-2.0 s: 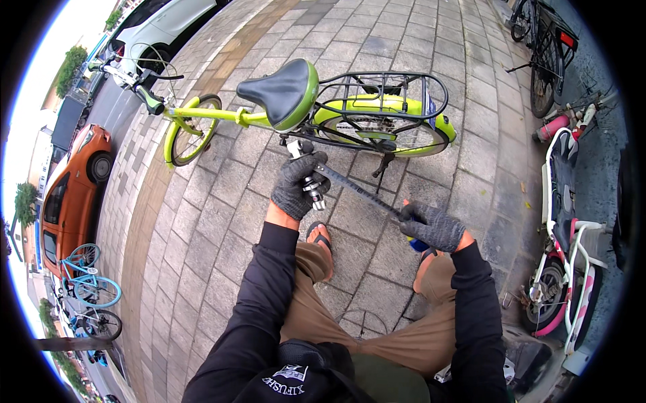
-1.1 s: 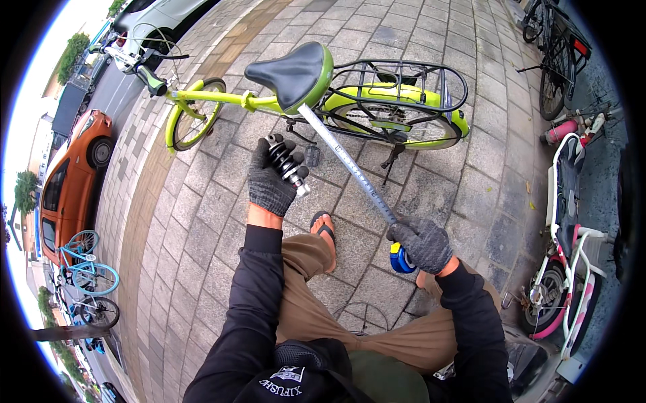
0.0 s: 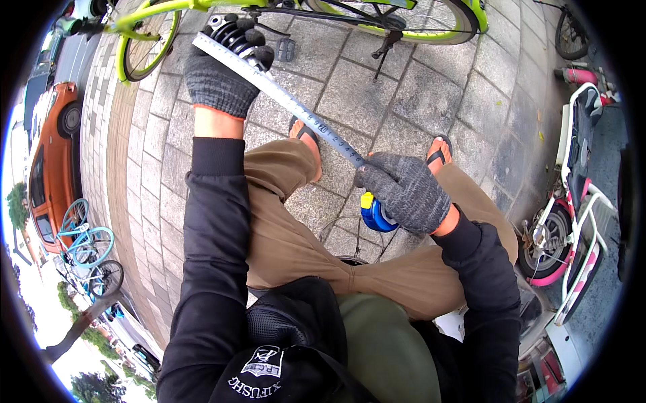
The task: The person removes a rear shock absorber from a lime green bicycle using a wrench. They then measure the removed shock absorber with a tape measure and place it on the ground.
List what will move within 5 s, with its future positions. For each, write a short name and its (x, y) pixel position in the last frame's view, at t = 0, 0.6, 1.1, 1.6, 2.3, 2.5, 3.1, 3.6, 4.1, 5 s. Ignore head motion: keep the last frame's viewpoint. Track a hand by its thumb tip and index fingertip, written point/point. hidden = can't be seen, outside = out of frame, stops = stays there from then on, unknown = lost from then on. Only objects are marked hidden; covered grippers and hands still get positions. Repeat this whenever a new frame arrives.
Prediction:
black and silver coil shock absorber: (240, 43) (260, 32) (263, 32) (259, 32) (259, 31) (257, 34) (256, 42) (256, 43) (255, 43) (266, 46)
blue and yellow tape measure: (378, 212) (395, 196) (396, 191) (393, 184) (393, 186) (392, 186) (392, 190) (388, 191) (386, 188) (381, 177)
left hand: (209, 26)/(230, 21) (225, 18)/(251, 6) (237, 18)/(250, 4) (235, 19)/(243, 6) (234, 13)/(246, 13) (229, 17)/(246, 15) (220, 20)/(245, 4) (217, 19)/(249, 4) (236, 11)/(249, 4) (262, 11)/(259, 11)
right hand: (373, 186)/(362, 174) (390, 164)/(385, 161) (392, 150)/(383, 156) (393, 156)/(380, 150) (389, 149)/(381, 150) (386, 150)/(379, 150) (389, 161)/(376, 155) (386, 162)/(374, 159) (381, 157)/(373, 155) (377, 148)/(371, 149)

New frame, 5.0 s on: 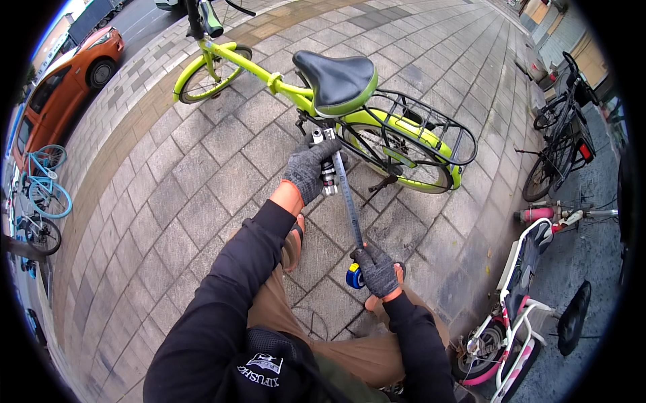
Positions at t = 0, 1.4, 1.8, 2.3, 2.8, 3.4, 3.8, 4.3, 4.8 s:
black and silver coil shock absorber: (326, 166) (322, 164) (323, 163) (323, 164) (322, 163) (348, 174) (350, 171) (345, 166) (348, 171)
blue and yellow tape measure: (355, 276) (353, 278) (353, 277) (353, 277) (353, 278) (355, 247) (356, 247) (353, 252) (354, 253)
left hand: (336, 143)/(332, 140) (330, 140)/(331, 141) (328, 140)/(332, 140) (330, 140)/(330, 139) (329, 140)/(331, 143) (356, 151)/(356, 152) (339, 139)/(366, 149) (332, 132)/(356, 142) (340, 138)/(361, 151)
right hand: (360, 256)/(353, 256) (358, 257)/(350, 256) (358, 256)/(350, 255) (357, 255)/(349, 256) (355, 257)/(351, 255) (365, 217)/(357, 223) (367, 216)/(358, 222) (360, 230)/(355, 222) (364, 225)/(354, 227)

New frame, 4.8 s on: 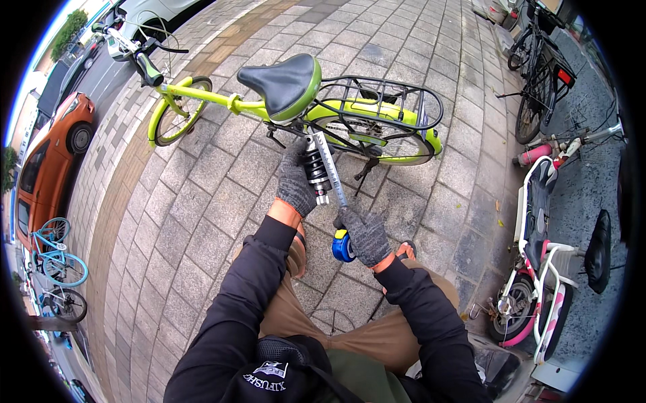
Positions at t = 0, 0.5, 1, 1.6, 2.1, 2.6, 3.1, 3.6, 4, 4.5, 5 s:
black and silver coil shock absorber: (315, 169) (316, 165) (316, 164) (315, 164) (312, 165) (310, 163) (310, 164) (321, 175) (365, 197) (378, 235) (498, 314)
blue and yellow tape measure: (343, 246) (343, 244) (341, 241) (340, 242) (338, 242) (336, 241) (337, 242) (355, 233) (363, 245) (365, 286) (441, 358)
left hand: (298, 139)/(323, 146) (297, 136)/(326, 141) (298, 136)/(328, 132) (296, 137)/(325, 133) (296, 138)/(323, 131) (294, 140)/(320, 133) (296, 140)/(323, 133) (302, 149)/(317, 157) (355, 160)/(362, 171) (382, 216)/(387, 219) (364, 221)/(362, 212)
right hand: (346, 217)/(337, 221) (348, 212)/(338, 220) (344, 213)/(338, 216) (340, 215)/(337, 215) (343, 212)/(335, 215) (340, 211)/(333, 215) (340, 211)/(334, 216) (357, 203)/(349, 210) (366, 219)/(356, 223) (366, 255)/(355, 256) (475, 336)/(465, 328)

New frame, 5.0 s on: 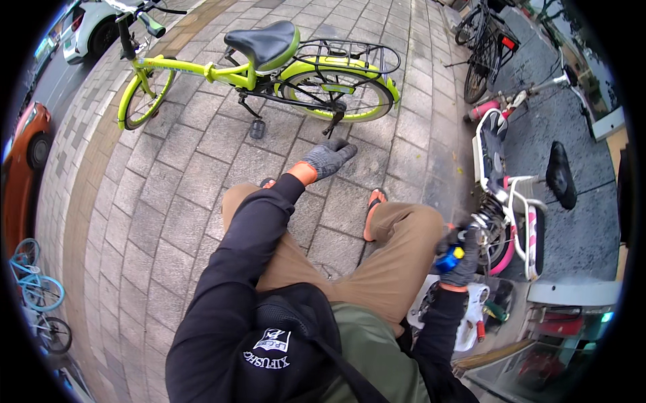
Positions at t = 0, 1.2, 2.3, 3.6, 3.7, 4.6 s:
black and silver coil shock absorber: (486, 217) (411, 292) stops
blue and yellow tape measure: (450, 260) (388, 309) (385, 308) (388, 315) (390, 315) (397, 338)
left hand: (353, 150)/(348, 148) (343, 188)/(338, 182) (337, 186)/(331, 183) (340, 186)/(338, 180) stops
right hand: (474, 230)/(463, 227) (404, 297)/(399, 301) (399, 295)/(391, 297) (393, 316)/(396, 316) (393, 316)/(395, 316) (404, 339)/(410, 335)

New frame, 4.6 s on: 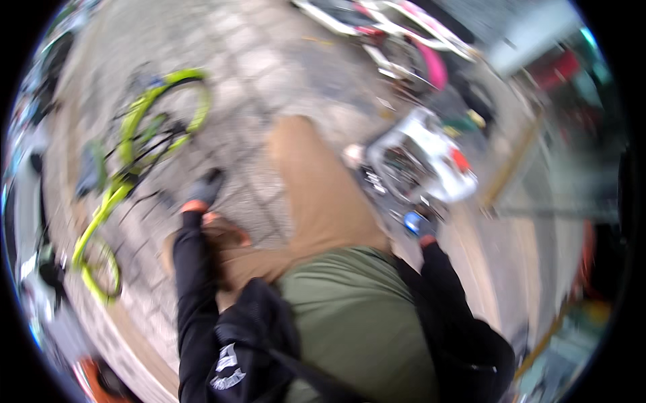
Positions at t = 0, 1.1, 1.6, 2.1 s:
left hand: (221, 177)/(218, 171) (237, 167)/(233, 163) (213, 169)/(212, 167) (245, 191)/(243, 185)
right hand: (420, 217)/(421, 209) (419, 201)/(424, 202) (237, 162)/(229, 155) (188, 152)/(193, 150)

